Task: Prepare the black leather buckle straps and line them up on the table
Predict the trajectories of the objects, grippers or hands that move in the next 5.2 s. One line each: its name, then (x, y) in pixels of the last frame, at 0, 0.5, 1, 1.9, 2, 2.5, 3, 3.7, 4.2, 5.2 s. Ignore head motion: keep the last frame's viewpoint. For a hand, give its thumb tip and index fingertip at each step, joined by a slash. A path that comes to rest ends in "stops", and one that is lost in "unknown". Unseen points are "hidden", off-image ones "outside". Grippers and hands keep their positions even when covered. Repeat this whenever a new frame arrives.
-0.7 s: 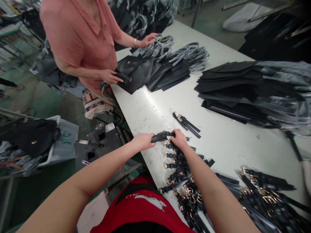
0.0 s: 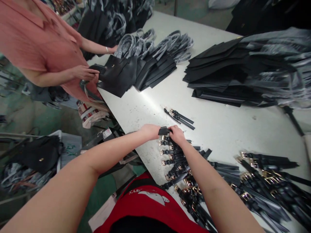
black handheld trimmer tool: (163, 131) (144, 135) (146, 141) (154, 133) (154, 132) (147, 139) (159, 133) (143, 134) (149, 137) (161, 129)
black leather buckle strap: (173, 116) (173, 116) (173, 116) (173, 116) (173, 116) (173, 116) (173, 116) (164, 115) (166, 132) (171, 130)
left hand: (158, 136)/(157, 132) (140, 141)/(139, 136) (143, 148)/(143, 142) (150, 139)/(149, 135) (153, 138)/(151, 134) (143, 147)/(143, 140) (156, 139)/(154, 135) (139, 141)/(139, 136) (146, 143)/(146, 138) (158, 134)/(158, 130)
right hand: (171, 132)/(169, 129) (168, 133)/(167, 130) (170, 136)/(170, 134) (171, 135)/(170, 133) (171, 135)/(170, 133) (177, 135)/(176, 133) (177, 135)/(176, 134) (169, 117)/(167, 116) (172, 132)/(170, 130) (174, 131)/(172, 129)

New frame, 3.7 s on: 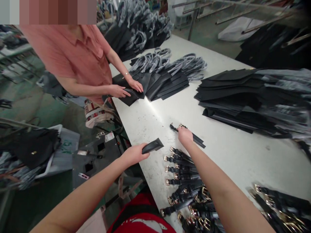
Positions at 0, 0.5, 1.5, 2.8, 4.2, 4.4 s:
black handheld trimmer tool: (153, 146) (158, 150) (172, 144) (168, 142) (163, 147) (170, 145)
black leather buckle strap: (177, 130) (177, 146) stops
left hand: (148, 154)/(148, 148) (155, 157)/(155, 151) (169, 149)/(168, 145) (163, 147)/(163, 143) (160, 153)/(159, 148) (165, 150)/(163, 145)
right hand: (180, 132)/(177, 130) (181, 148)/(179, 145) (183, 148)/(181, 145) (183, 148)/(180, 144) (181, 149)/(180, 146) (181, 149)/(180, 146)

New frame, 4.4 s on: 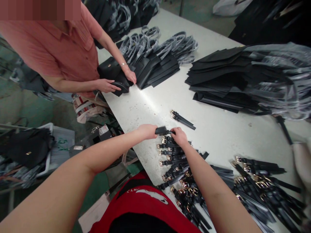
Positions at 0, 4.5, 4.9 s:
black handheld trimmer tool: (161, 131) (134, 157) (146, 135)
black leather buckle strap: (171, 132) (176, 138) (176, 138)
left hand: (156, 136)/(155, 132) (128, 169)/(128, 155) (142, 143)/(140, 136)

